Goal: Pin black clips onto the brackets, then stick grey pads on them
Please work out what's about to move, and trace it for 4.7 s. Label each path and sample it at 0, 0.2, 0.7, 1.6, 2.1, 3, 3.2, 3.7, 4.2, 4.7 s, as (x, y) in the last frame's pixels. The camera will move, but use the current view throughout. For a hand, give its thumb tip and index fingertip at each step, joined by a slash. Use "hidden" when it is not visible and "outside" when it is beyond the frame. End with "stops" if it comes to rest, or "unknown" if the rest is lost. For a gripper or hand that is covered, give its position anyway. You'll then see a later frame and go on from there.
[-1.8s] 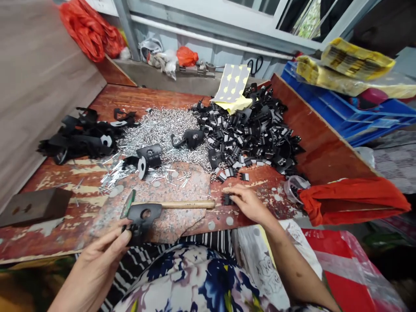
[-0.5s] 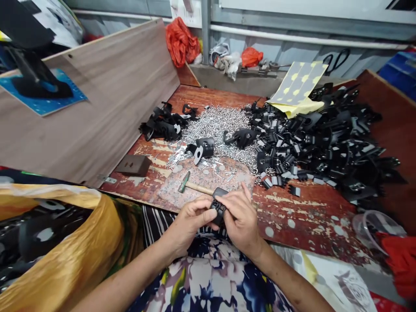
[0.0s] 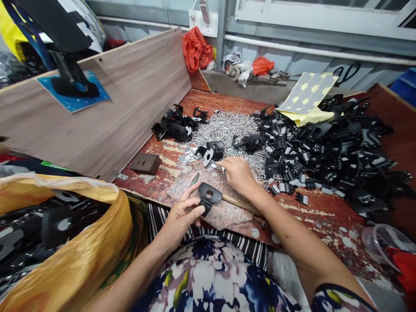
hammer with wooden handle: (225, 198) (225, 198) (225, 198) (225, 198) (225, 198) (225, 198) (225, 198) (225, 198) (219, 193) (215, 197)
black plastic bracket: (209, 196) (201, 197) (206, 198) (209, 201) (202, 201) (194, 196) (196, 193) (178, 214) (180, 203) (180, 204)
small black clip: (205, 206) (199, 207) (204, 208) (208, 209) (196, 210) (189, 209) hidden hidden hidden hidden
left hand: (209, 207)/(209, 214) (201, 208)/(202, 214) (206, 207)/(207, 211) (212, 212)/(205, 221) (199, 209)/(195, 216) (189, 194)/(193, 202) (191, 195)/(189, 203) (176, 217)/(172, 206) (179, 198)/(183, 210) (175, 198)/(182, 207)
right hand: (225, 173)/(213, 172) (225, 168)/(223, 170) (248, 168)/(245, 170) (216, 213)/(209, 209) (225, 192)/(224, 195) (199, 203)/(192, 206) (188, 212)/(185, 215) (196, 213)/(194, 210) (226, 206)/(218, 191) (223, 206)/(216, 191)

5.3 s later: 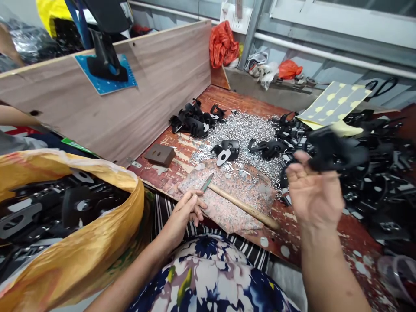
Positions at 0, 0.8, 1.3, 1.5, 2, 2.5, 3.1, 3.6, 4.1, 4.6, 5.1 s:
black bracket with grey pad: (222, 155) (221, 212) (234, 213) (237, 207) (235, 200) (231, 203) (232, 203) (234, 207) (228, 200) (227, 195) (225, 194)
small black clip: hidden hidden (296, 200) (278, 195) (238, 208) (232, 211) (231, 211) (231, 214) (234, 208) (227, 207) (222, 206)
left hand: (200, 195)/(203, 194) (218, 201)/(219, 201) (231, 213)/(229, 212) (237, 215)/(233, 214) (241, 209)/(239, 213) (234, 208)/(234, 214) (235, 211)/(231, 213) (236, 212)/(233, 216) (233, 204)/(220, 215) (231, 203)/(223, 213) (228, 206)/(222, 216)
right hand: (298, 172)/(289, 157) (251, 214)/(241, 210) (301, 197)/(297, 194) (284, 199)/(275, 193) (244, 205)/(233, 202) (238, 213)/(229, 201) (263, 179)/(261, 182) (268, 185)/(267, 187) (235, 205)/(234, 207) (232, 202)/(229, 198) (248, 198)/(243, 197)

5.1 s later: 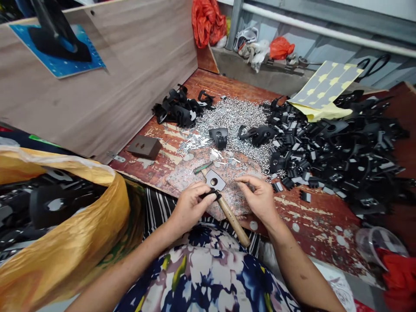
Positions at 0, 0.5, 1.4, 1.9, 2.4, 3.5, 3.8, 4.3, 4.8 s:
hammer with wooden handle: (222, 203) (222, 203) (222, 203) (222, 203) (222, 203) (222, 203) (222, 203) (222, 203) (220, 191)
black bracket with grey pad: (214, 183) (207, 186) (211, 193) (203, 186) (203, 185) (199, 187) (203, 182) (184, 200) (186, 192)
small black clip: (209, 195) (203, 195) (197, 195) (194, 195) (198, 197) (194, 197) (188, 201) (179, 208) hidden
left hand: (216, 195)/(210, 205) (206, 194)/(202, 203) (216, 208)/(205, 216) (197, 188)/(194, 195) (200, 183)/(202, 192) (193, 181)/(199, 186) (196, 182)/(194, 194) (187, 211)/(178, 197) (182, 189)/(189, 195)
right hand: (237, 185)/(232, 184) (256, 183)/(251, 183) (226, 188)/(224, 188) (232, 160)/(227, 161) (206, 188)/(204, 193) (203, 190)/(199, 193) (196, 195)/(196, 205) (195, 207)/(193, 208) (231, 198)/(225, 188)

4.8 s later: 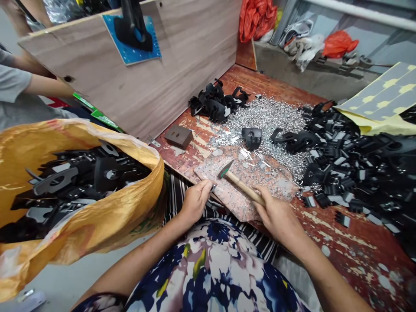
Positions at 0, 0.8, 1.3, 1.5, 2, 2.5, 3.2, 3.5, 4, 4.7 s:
hammer with wooden handle: (250, 192) (245, 190) (247, 212) stops
black plastic bracket: (252, 137) (252, 137) (247, 141) (231, 178) (230, 179) (264, 198) (263, 196) (246, 183) (248, 188) (246, 191)
small black clip: hidden hidden (369, 224) (369, 224) (345, 218) (310, 200) (273, 205) (257, 194) (259, 206) (250, 200)
right hand: (258, 202)/(253, 190) (248, 198)/(248, 189) (250, 150)/(243, 138) (235, 190)/(229, 173) (347, 228)/(339, 212) (301, 201)/(292, 194) (265, 210)/(257, 199) (287, 177)/(278, 172) (270, 207)/(269, 206) (274, 186)/(270, 189)

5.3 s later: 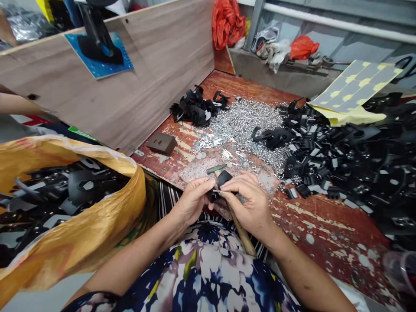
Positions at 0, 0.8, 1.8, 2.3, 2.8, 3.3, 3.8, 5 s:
hammer with wooden handle: (233, 212) (233, 212) (233, 199) (239, 188) stops
black plastic bracket: (222, 183) (209, 188) (194, 192) (197, 204) hidden hidden hidden hidden
dark brown metal block: (161, 143) (161, 143) (161, 143) (161, 143) (161, 143) (161, 143) (163, 137) (146, 142)
left hand: (217, 180)/(218, 190) (214, 201)/(207, 191) (193, 185)/(195, 198) (188, 191)/(197, 187) unknown
right hand: (223, 190)/(222, 195) (220, 191)/(216, 197) (240, 207)/(228, 190) (220, 211)/(215, 197) (316, 165)/(313, 146) (224, 198)/(216, 194) (226, 198)/(218, 197) (227, 198)/(219, 199)

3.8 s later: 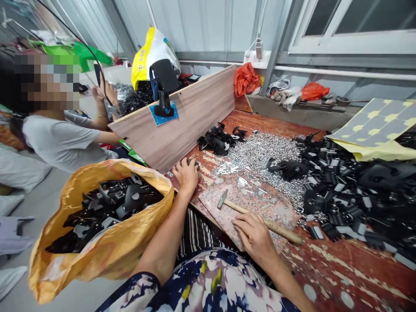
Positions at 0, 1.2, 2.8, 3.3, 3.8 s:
dark brown metal block: (189, 163) (176, 166) hidden hidden hidden
bunch of black brackets: (216, 140) (216, 140) (218, 141) (221, 151) (221, 151)
curved black bracket with grey pad: (239, 133) (239, 133) (239, 133) (236, 138) (233, 148)
left hand: (196, 166)/(194, 161) (202, 162)/(202, 161) (231, 128)/(228, 127) (238, 128)/(233, 130) (244, 145)/(246, 141)

